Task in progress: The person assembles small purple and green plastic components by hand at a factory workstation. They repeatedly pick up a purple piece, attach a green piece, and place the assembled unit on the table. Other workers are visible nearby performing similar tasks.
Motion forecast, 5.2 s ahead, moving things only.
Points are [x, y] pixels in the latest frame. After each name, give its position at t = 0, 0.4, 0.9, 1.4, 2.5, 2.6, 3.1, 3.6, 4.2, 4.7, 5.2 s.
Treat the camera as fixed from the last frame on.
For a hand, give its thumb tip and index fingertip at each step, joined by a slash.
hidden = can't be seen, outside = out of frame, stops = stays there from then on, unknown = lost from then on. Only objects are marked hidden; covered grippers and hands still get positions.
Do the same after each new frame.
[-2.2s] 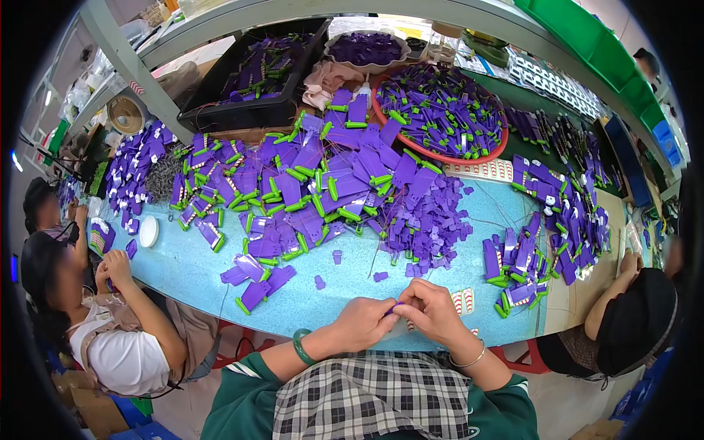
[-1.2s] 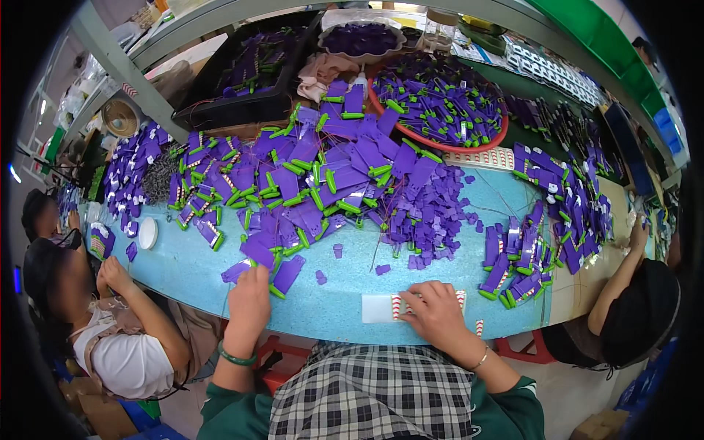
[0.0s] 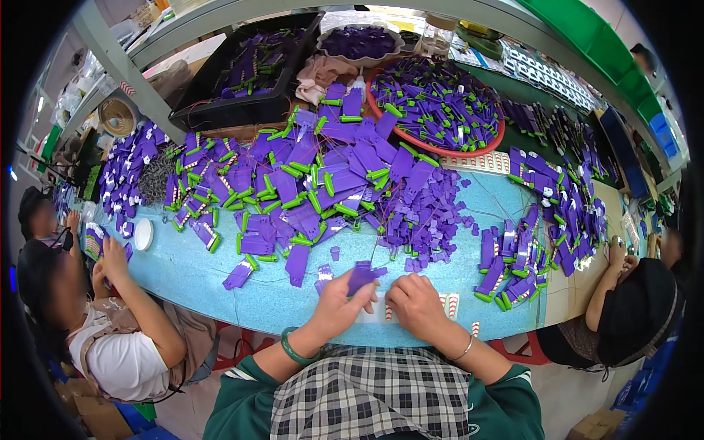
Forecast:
purple plastic piece with green end: [361, 279] [376, 284] [370, 280] [379, 277] [385, 287] [384, 289] [391, 312] [387, 303] [366, 299] [360, 305] [363, 304]
red and white teeth sticker: [388, 309] [393, 300] [400, 286] [395, 285] [397, 295] [398, 296] [386, 316] [388, 305] [389, 291] [409, 297] hidden
left hand: [369, 286]/[374, 285] [384, 294]/[388, 291] [387, 290]/[388, 292] [381, 289]/[390, 267] [396, 303]/[401, 285] [394, 303]/[400, 286] [398, 304]/[400, 324] [377, 307]/[381, 313] [358, 296]/[358, 299] [365, 302]/[361, 302] [367, 302]/[365, 300]
right hand: [394, 301]/[393, 298] [412, 307]/[416, 301] [407, 292]/[411, 276] [395, 293]/[401, 290] [399, 299]/[408, 297] [394, 298]/[405, 287] [400, 297]/[384, 289] [396, 288]/[397, 292] [427, 314]/[432, 317] unknown

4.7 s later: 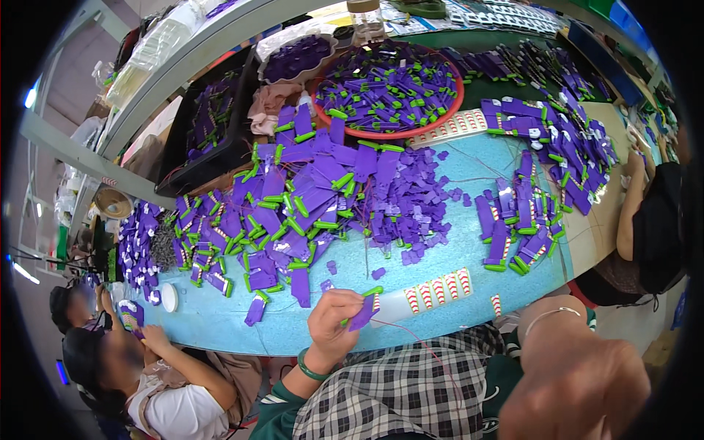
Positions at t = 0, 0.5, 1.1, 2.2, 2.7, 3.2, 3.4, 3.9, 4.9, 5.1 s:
purple plastic piece with green end: [363, 311] [366, 310] [453, 250] [408, 283] [411, 290] [386, 296] [384, 304] [393, 324] [336, 286] [381, 292]
red and white teeth sticker: [376, 302] hidden hidden [421, 280] [421, 284] [396, 291] [392, 301] hidden hidden hidden
small purple plastic cap: [378, 273] [378, 273] [378, 273] [378, 273] [378, 273] [378, 273] [378, 273] [378, 273] [386, 281] [394, 288]
narrow purple piece with green tip: [345, 322] [349, 320] hidden [380, 277] [386, 285] hidden hidden hidden hidden hidden
left hand: [368, 307]/[360, 309] [371, 307]/[365, 306] [376, 287]/[372, 279] [390, 290]/[385, 272] [385, 294]/[386, 283] [397, 292]/[401, 294] [374, 275]/[393, 295] [405, 329]/[402, 327] [338, 281]/[347, 276] [389, 295]/[390, 292]

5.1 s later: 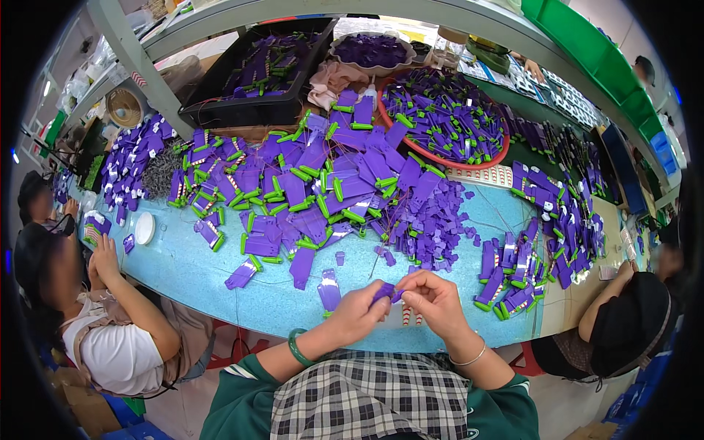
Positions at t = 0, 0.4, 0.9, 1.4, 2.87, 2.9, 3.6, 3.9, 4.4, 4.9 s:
purple plastic piece with green end: [382, 296] [389, 312] [466, 301] [491, 288] stops
purple plastic piece with green end: [329, 294] [329, 294] hidden hidden [382, 289] [382, 289] [382, 289] [383, 290] [385, 301] [371, 287]
red and white teeth sticker: [406, 315] [406, 315] [406, 315] [406, 315] [400, 307] [399, 306] [400, 308] [399, 311] [404, 301] [384, 271]
left hand: [387, 301]/[387, 299] [396, 314]/[390, 313] [371, 295]/[351, 281] [323, 291]/[324, 283] [382, 300]/[387, 297] [381, 300]/[387, 298] [383, 300]/[387, 299] [383, 300]/[388, 298] [392, 311]/[395, 311] [383, 287]/[384, 280]
right hand: [402, 297]/[402, 292] [397, 305]/[405, 302] [477, 275]/[478, 275] [406, 312]/[408, 300] [405, 306]/[408, 298] [404, 304]/[406, 297] [410, 302]/[412, 295] [400, 302]/[403, 296] [411, 308]/[415, 301] [399, 302]/[402, 294]

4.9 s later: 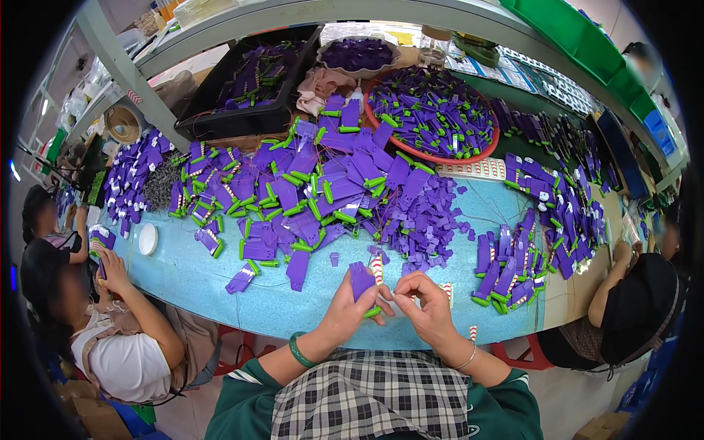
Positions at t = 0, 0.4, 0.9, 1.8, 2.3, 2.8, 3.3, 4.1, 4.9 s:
purple plastic piece with green end: [363, 285] [373, 289] [367, 274] [377, 284] [377, 287] [382, 295] [389, 317] [395, 326] [395, 298]
red and white teeth sticker: [377, 269] [396, 287] [394, 294] [393, 288] [392, 291] [398, 298] [381, 321] [407, 325] [406, 300]
left hand: [377, 285]/[379, 278] [379, 290]/[380, 282] [366, 285]/[368, 272] [379, 295]/[387, 274] [387, 303]/[392, 279] [391, 306]/[397, 292] [398, 310]/[396, 333] [381, 326]/[386, 332] [394, 301]/[392, 295]
right hand: [394, 300]/[397, 292] [397, 295]/[399, 290] [392, 306]/[393, 301] [388, 295]/[396, 294] [389, 297]/[396, 295] [392, 301]/[403, 290] [387, 311]/[378, 304] [387, 302]/[384, 315] [410, 314]/[408, 296]

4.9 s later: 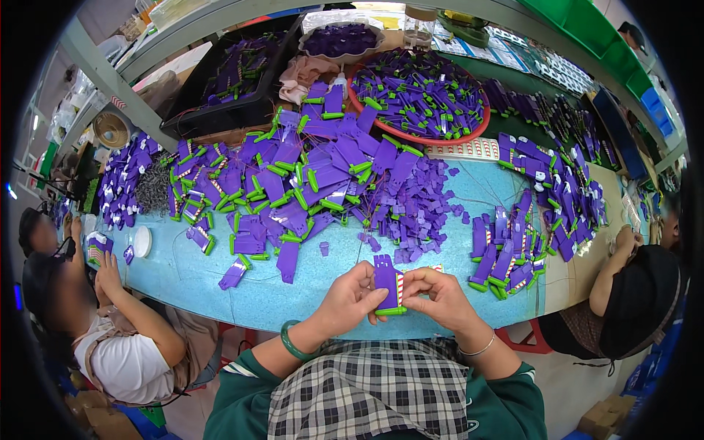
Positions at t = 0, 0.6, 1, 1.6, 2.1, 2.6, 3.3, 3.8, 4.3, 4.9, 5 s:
purple plastic piece with green end: [387, 286] [452, 250] [434, 266] [405, 251] [418, 272] [410, 282] [404, 304] [380, 310] [318, 262] [389, 291] [388, 294]
red and white teeth sticker: [399, 288] [461, 257] [446, 270] [418, 251] [430, 270] [423, 280] [404, 302] [391, 313] hidden hidden hidden
small purple plastic cap: hidden hidden hidden hidden hidden hidden hidden hidden [418, 252] [399, 281] [399, 283]
narrow purple piece with green tip: hidden hidden hidden [367, 298] [372, 299] [377, 282] [385, 297] hidden hidden hidden hidden
left hand: [386, 290]/[384, 284] [383, 258]/[386, 250] [392, 246]/[396, 241] [385, 246]/[388, 235] [370, 294]/[374, 285] [377, 291]/[378, 277] [377, 299]/[381, 290] [388, 319]/[389, 309] [333, 261]/[333, 254] [397, 299]/[401, 287] [399, 300]/[402, 287]
right hand: [404, 302]/[401, 283] [439, 269]/[443, 248] [431, 283]/[433, 252] [406, 269]/[404, 242] [419, 287]/[416, 259] [415, 296]/[414, 270] [411, 315]/[395, 297] [401, 316]/[395, 297] [414, 259]/[427, 254] [404, 286]/[409, 277] [404, 287]/[411, 280]

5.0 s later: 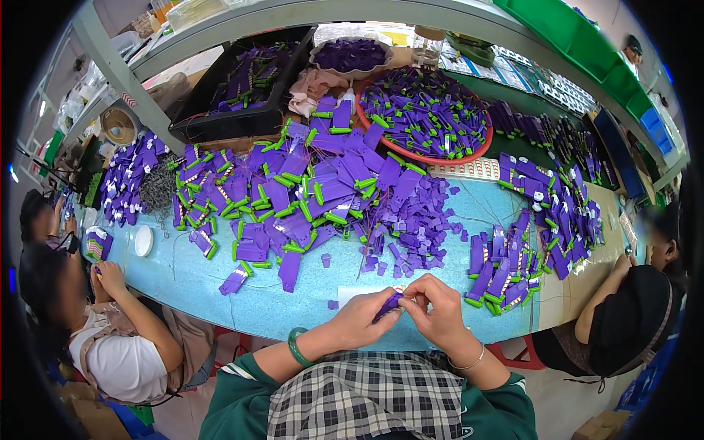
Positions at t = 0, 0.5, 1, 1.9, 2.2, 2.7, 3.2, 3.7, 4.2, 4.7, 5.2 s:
purple plastic piece with green end: [289, 268] [289, 268] [289, 268] [331, 291] [367, 300] [371, 292] [368, 289] [373, 286] [374, 288] [378, 295] [387, 309]
strip of red and white stickers: [385, 297] [385, 297] [385, 297] [390, 297] [395, 310] [403, 318] hidden hidden hidden hidden hidden
red and white teeth sticker: [397, 297] [397, 297] [397, 297] [397, 297] [393, 310] [397, 303] [387, 295] [387, 292] [387, 295] [393, 301] [382, 311]
left hand: [396, 313]/[400, 301] [394, 314]/[392, 317] [384, 287]/[390, 287] [319, 285]/[325, 277] [376, 298]/[380, 283] [384, 299]/[389, 294] [380, 299]/[386, 292] [378, 298]/[387, 278] [380, 308]/[388, 281] [391, 313]/[395, 296] [389, 299]/[396, 323]
right hand: [402, 300]/[409, 295] [392, 304]/[396, 298] [437, 280]/[437, 241] [402, 296]/[401, 284] [397, 301]/[397, 297] [408, 299]/[411, 294] [390, 302]/[393, 293] [385, 301]/[391, 297] [385, 302]/[393, 301] [394, 302]/[403, 305] [373, 322]/[375, 299]

